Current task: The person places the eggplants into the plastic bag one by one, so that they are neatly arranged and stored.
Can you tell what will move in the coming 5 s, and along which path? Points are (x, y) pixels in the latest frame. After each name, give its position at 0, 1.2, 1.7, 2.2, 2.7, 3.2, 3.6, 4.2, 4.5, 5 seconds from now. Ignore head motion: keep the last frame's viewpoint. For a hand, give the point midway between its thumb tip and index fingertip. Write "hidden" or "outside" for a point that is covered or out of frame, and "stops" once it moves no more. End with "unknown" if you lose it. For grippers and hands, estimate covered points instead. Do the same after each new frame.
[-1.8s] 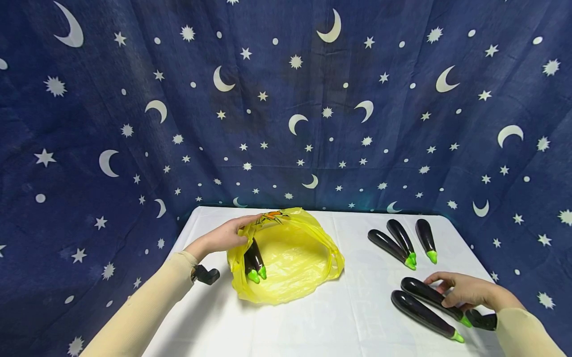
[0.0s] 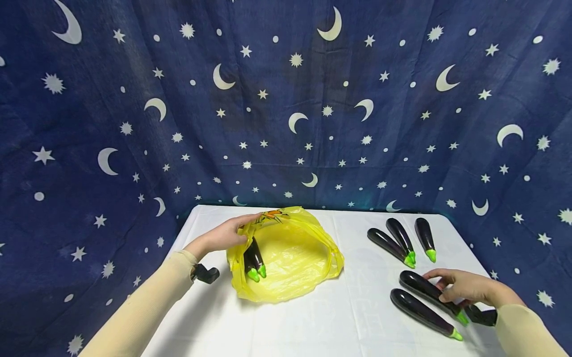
dark purple eggplant with green stem: (431, 292) (378, 255) (351, 256) (322, 258) (295, 262) (277, 258) (270, 251) (267, 245) stops
right hand: (437, 291) (386, 252) (358, 253) (327, 256) (298, 259) (279, 255) (272, 247) (269, 241) stops

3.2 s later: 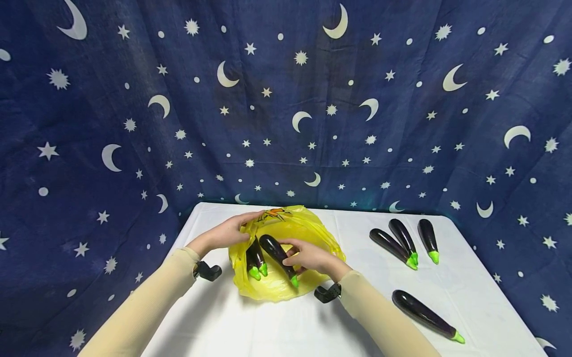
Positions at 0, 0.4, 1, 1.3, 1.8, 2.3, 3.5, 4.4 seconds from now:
dark purple eggplant with green stem: (279, 257) (272, 250) (269, 244) (267, 244) (266, 247) stops
right hand: (281, 254) (274, 246) (271, 239) (269, 239) (268, 241) (267, 243) (269, 243) (279, 252)

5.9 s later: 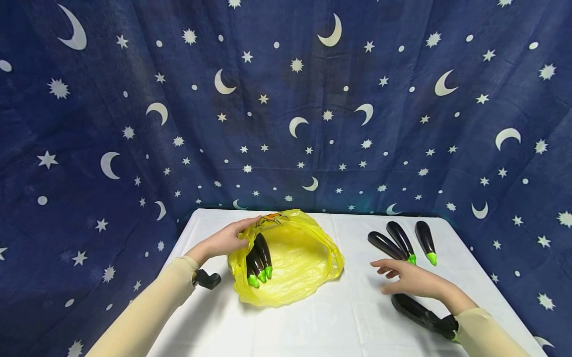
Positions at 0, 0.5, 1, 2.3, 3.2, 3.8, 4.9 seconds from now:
right hand: (379, 280) (404, 297) (422, 309) (434, 321) (433, 321) (433, 320) (424, 313)

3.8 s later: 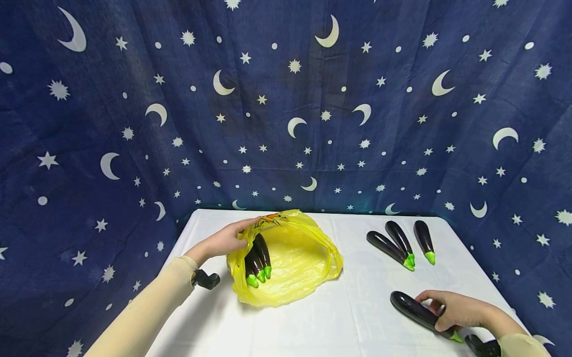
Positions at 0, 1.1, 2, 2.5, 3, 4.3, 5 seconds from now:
dark purple eggplant with green stem: (425, 316) (416, 310) (378, 284) (354, 276) (329, 271) (279, 255) (274, 247)
right hand: (431, 319) (422, 312) (385, 284) (361, 276) (336, 272) (281, 253) (276, 244)

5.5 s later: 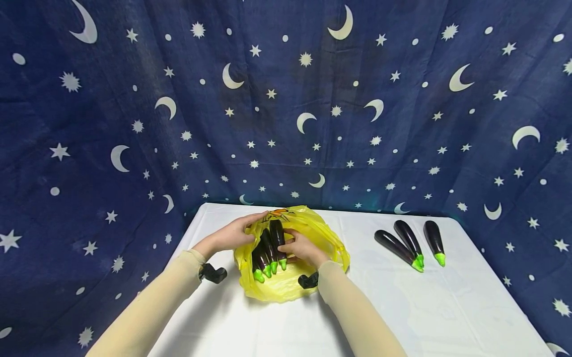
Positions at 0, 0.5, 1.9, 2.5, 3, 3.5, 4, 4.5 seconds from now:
right hand: (281, 241) (280, 242) (281, 243) (285, 242) (287, 247) (296, 255) (320, 252) (354, 241)

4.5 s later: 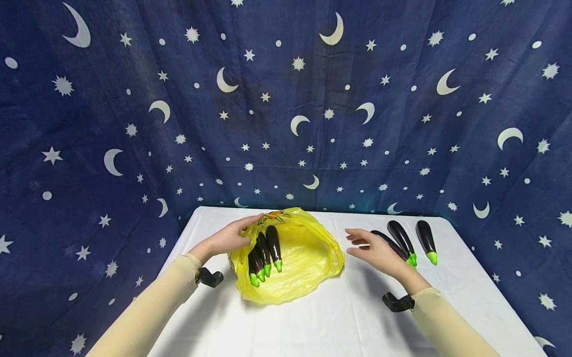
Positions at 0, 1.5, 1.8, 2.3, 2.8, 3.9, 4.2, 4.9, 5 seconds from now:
right hand: (348, 241) (392, 241) (393, 243) (393, 245) (393, 248) (390, 252) stops

